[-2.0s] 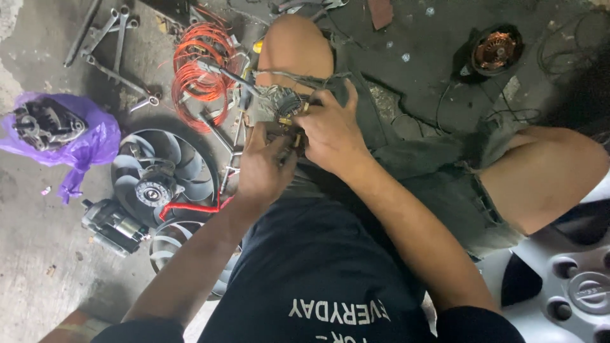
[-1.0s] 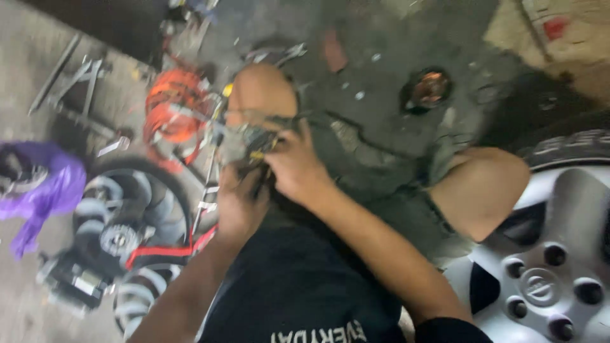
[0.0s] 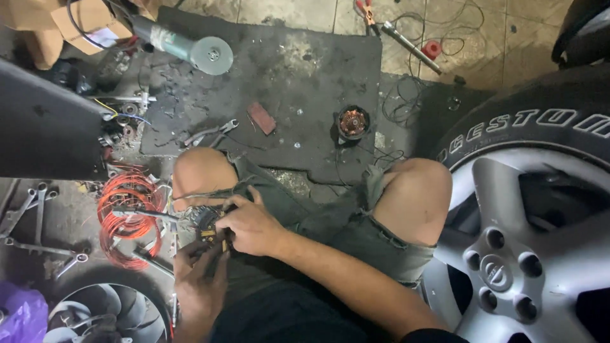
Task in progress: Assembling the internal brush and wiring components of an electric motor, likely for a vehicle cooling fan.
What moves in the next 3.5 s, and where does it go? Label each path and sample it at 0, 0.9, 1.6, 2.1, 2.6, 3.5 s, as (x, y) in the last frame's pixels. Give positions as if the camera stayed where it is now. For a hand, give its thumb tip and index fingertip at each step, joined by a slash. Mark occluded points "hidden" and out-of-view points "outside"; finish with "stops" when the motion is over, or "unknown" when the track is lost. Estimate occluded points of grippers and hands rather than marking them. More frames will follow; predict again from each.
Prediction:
right hand: (235, 237)/(224, 236) (232, 234)/(220, 223) (237, 245)/(225, 231) (236, 248)/(231, 242) (235, 244)/(226, 233) (220, 246)/(214, 236)

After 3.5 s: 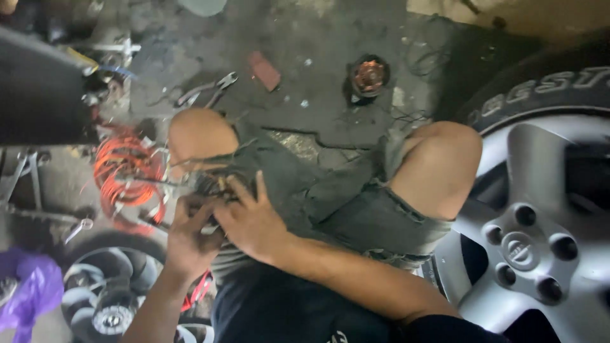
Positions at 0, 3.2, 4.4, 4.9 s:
round motor end cap with brass brush holders and cable: (216, 195) (217, 193) (217, 181) (219, 183)
left hand: (224, 228)/(223, 208) (204, 210)/(202, 210) (219, 219)/(217, 188) (229, 217)/(220, 194)
right hand: (226, 217)/(220, 206) (237, 220)/(221, 199) (224, 203)/(213, 183) (232, 214)/(220, 196)

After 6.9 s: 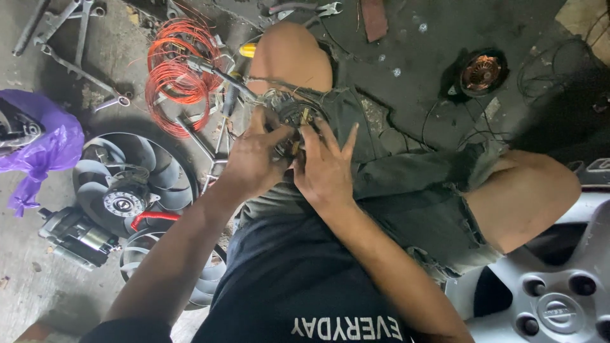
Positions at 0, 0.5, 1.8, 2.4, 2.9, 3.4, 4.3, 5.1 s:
left hand: (283, 158)/(292, 140) (291, 161)/(297, 139) (288, 167)/(293, 145) (279, 160)/(292, 136) (336, 34)/(331, 36) (331, 41)/(327, 41) (322, 24)/(318, 22) (331, 27)/(318, 18)
right hand: (298, 157)/(300, 126) (301, 154)/(309, 132) (302, 157)/(293, 150) (293, 168)/(277, 151) (294, 166)/(292, 153) (297, 166)/(296, 153) (295, 173)/(290, 156) (295, 171)/(288, 162)

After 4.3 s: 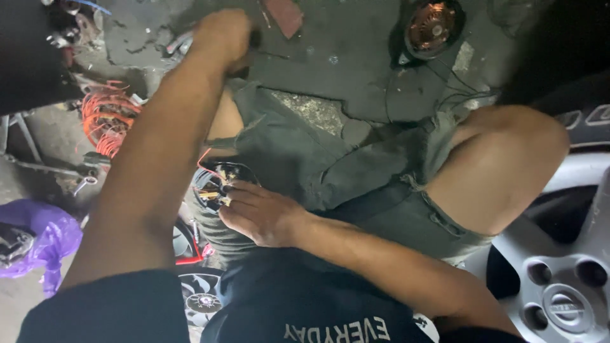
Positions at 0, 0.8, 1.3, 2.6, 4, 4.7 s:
left hand: (239, 36)/(236, 33) (177, 97)/(164, 89) (212, 220)/(212, 211) (214, 212)/(213, 201) (196, 208)/(212, 186) (205, 202)/(216, 184)
right hand: (235, 224)/(223, 211) (239, 218)/(229, 212) (234, 208)/(228, 203) (236, 205)/(228, 198) (225, 210)/(223, 197) (225, 196)/(213, 178)

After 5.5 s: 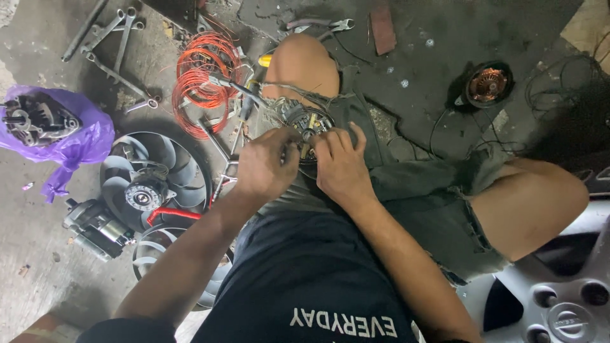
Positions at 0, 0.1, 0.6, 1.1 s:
left hand: (290, 143)/(299, 135) (300, 151)/(304, 139) stops
right hand: (322, 147)/(311, 140) (323, 149)/(312, 137) (332, 149)/(319, 130) (326, 150)/(309, 135)

